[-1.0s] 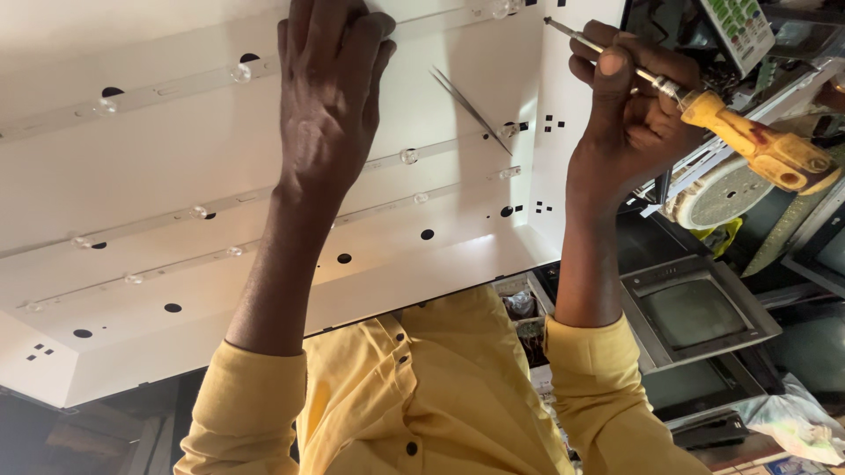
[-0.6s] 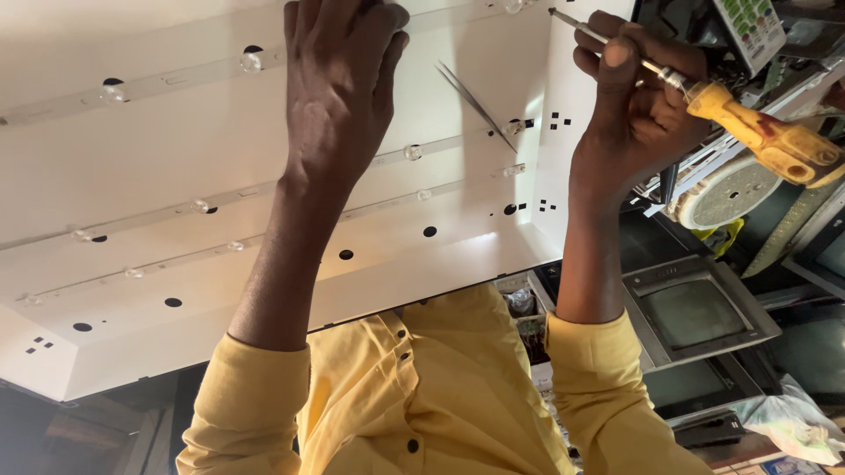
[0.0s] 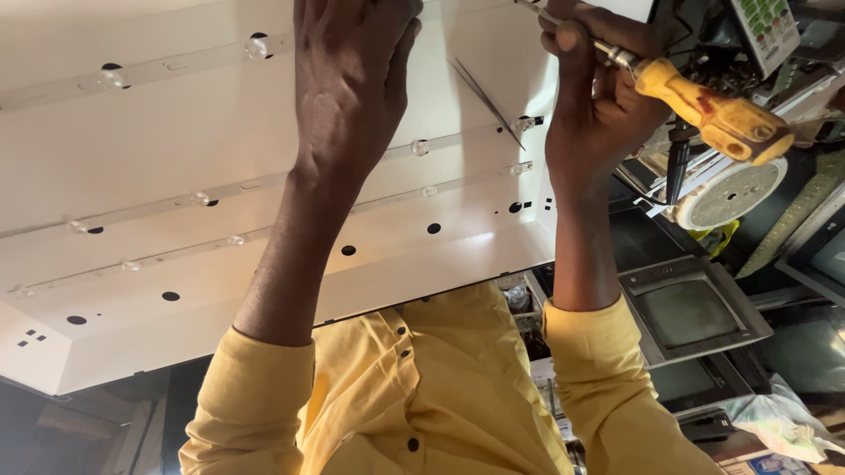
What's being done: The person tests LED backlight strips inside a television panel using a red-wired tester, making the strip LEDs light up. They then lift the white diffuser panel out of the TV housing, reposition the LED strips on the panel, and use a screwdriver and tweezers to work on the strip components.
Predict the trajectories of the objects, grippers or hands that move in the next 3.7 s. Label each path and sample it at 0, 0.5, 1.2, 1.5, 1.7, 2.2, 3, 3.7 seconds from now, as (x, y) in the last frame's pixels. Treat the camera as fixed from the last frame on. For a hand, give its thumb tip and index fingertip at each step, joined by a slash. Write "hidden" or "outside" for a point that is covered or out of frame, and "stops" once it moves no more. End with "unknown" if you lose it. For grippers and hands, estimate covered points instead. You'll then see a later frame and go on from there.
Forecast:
yellow-handled screwdriver: (667, 82) (648, 65) (657, 24) (635, 51) (652, 28) (550, 86) (425, 157) (432, 156)
metal tweezers: (487, 103) (487, 103) (487, 103) (487, 103) (487, 103) (487, 103) (487, 103) (492, 196)
left hand: (403, 27)/(404, 20) (402, 24)/(403, 16) (403, 28)/(411, 6) (405, 28)/(413, 6) (404, 33)/(408, 11) (459, 80)/(442, 48) (430, 171)/(420, 183) (470, 164)/(442, 172)
right hand: (568, 36)/(587, 15) (550, 21)/(565, 4) (533, 15)/outside (527, 10)/outside (534, 16)/outside (562, 67)/(581, 74) (609, 187)/(613, 179) (499, 217)/(510, 218)

